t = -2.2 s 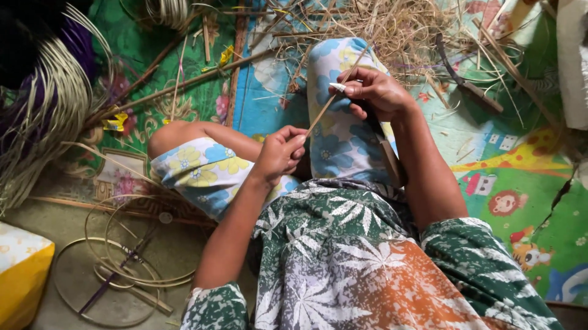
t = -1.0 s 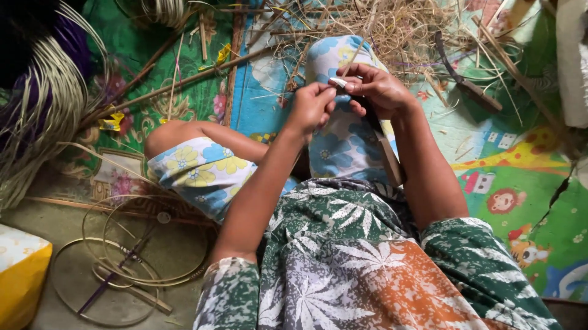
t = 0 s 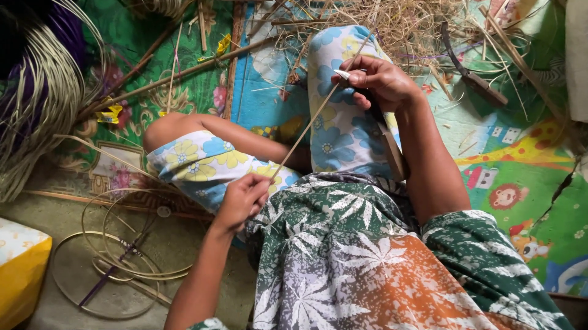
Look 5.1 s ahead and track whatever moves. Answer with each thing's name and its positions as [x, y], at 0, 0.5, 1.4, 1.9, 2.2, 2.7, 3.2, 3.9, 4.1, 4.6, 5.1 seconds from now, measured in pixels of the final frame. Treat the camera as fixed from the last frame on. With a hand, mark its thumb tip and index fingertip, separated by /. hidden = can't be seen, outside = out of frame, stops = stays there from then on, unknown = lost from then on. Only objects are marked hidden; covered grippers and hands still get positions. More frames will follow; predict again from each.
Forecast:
wooden-handled knife: [384, 127] [382, 130] [384, 127] [384, 127] [384, 125] [385, 122] [407, 96] [377, 124] [379, 126] [379, 122] [381, 117]
thin rattan strip: [314, 119] [344, 74] [333, 90] [314, 119] [307, 130] [299, 143] [282, 163] [319, 110] [309, 115] [307, 120] [286, 154]
left hand: [268, 183]/[273, 183] [321, 103]/[324, 103] [299, 138]/[302, 136] [266, 186]/[269, 184] [253, 210]/[258, 209] [229, 243]/[234, 240] [207, 259]/[212, 254] [296, 148]/[293, 140] [318, 102]/[319, 100] [328, 91]/[329, 88] [304, 130]/[306, 129]
right hand: [355, 79]/[347, 68] [351, 78]/[346, 66] [350, 78]/[346, 67] [353, 77]/[349, 66] [356, 77]/[349, 65] [358, 74]/[352, 64] [394, 34]/[388, 26] [356, 64]/[348, 60] [348, 68]/[344, 60] [349, 68]/[347, 60] [355, 63]/[349, 59]

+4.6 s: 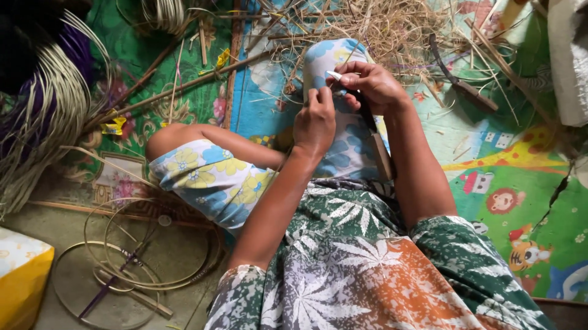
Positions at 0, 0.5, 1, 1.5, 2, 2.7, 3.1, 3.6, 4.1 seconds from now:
wooden-handled knife: [373, 129] [374, 125] [375, 125] [376, 123] [377, 118] [380, 131] [379, 126] [379, 125] [380, 117]
thin rattan strip: [303, 128] [283, 162] [273, 177] [265, 188] [260, 195] [336, 93] [325, 107] [304, 142] [286, 175]
left hand: [323, 100]/[324, 98] [300, 138]/[302, 138] [272, 181]/[274, 170] [245, 214]/[248, 207] [229, 241]/[231, 232] [332, 100]/[330, 100] [322, 118]/[320, 116] [294, 166]/[294, 162] [261, 220]/[262, 219]
right hand: [342, 78]/[340, 70] [347, 74]/[342, 70] [347, 73]/[341, 68] [349, 69]/[343, 66] [354, 63]/[346, 55] [350, 79]/[343, 73] [349, 76]/[340, 72] [350, 74]/[342, 71] [355, 63]/[348, 62]

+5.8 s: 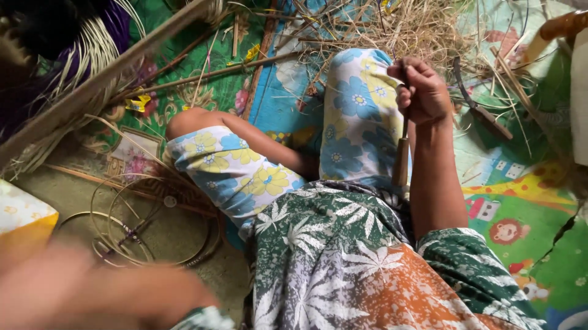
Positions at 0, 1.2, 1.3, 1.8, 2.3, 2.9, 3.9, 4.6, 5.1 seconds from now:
wooden-handled knife: [404, 131] [391, 127] [389, 128] [395, 132] [397, 133] stops
thin rattan strip: hidden [348, 99] [357, 93] [380, 64] [380, 64] [366, 82] [326, 124] [377, 69] [359, 86]
right hand: [410, 70]/[405, 62] [377, 71]/[373, 66] stops

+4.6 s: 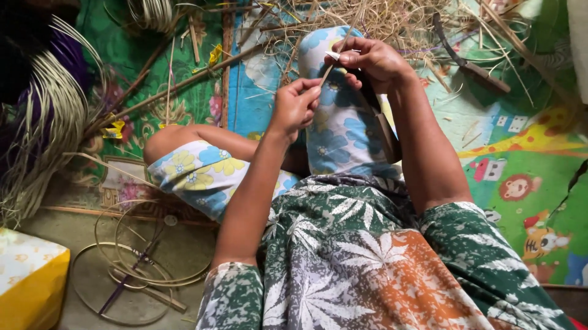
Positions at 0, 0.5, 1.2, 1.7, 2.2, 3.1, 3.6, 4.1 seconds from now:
wooden-handled knife: [379, 112] [378, 109] [379, 107] [380, 111] [383, 106] [381, 102] [384, 98] [374, 107]
thin rattan strip: [340, 48] [324, 70] [308, 102] [347, 37] [336, 63] [301, 118] [279, 116] [327, 66]
left hand: [317, 90]/[322, 85] [287, 136]/[292, 129] [246, 210]/[252, 203] [330, 74]/[336, 63] [300, 125]/[306, 113] [245, 215]/[253, 201] [222, 225]/[226, 208] [314, 95]/[318, 85]
right hand: [343, 58]/[338, 51] [340, 54]/[335, 49] [341, 52]/[338, 47] [345, 57]/[339, 48] [348, 54]/[342, 45] [349, 45]/[342, 39] [358, 40]/[349, 31] [345, 53]/[334, 45]

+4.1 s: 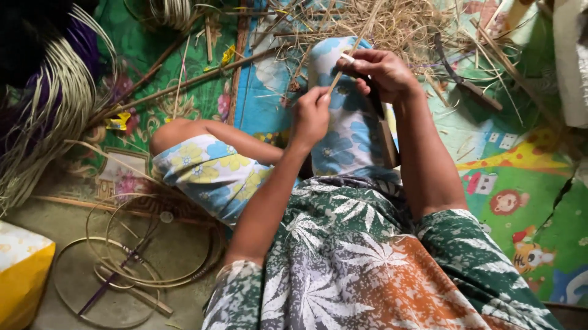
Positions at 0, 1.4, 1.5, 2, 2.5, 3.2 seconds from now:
wooden-handled knife: [381, 116] [387, 99] [384, 106] [393, 98] [380, 117] [384, 115]
thin rattan strip: [339, 74] [259, 110] [268, 89] [288, 135] [323, 93] [314, 115]
left hand: [325, 100]/[329, 92] [223, 197]/[227, 193] [245, 165]/[250, 163] [269, 161]/[274, 156] [335, 85]/[333, 82] [328, 97]/[329, 97]
right hand: [358, 63]/[347, 55] [383, 39]/[378, 31] [372, 48]/[365, 40] [382, 40]/[377, 38] [356, 65]/[348, 61] [361, 60]/[357, 58]

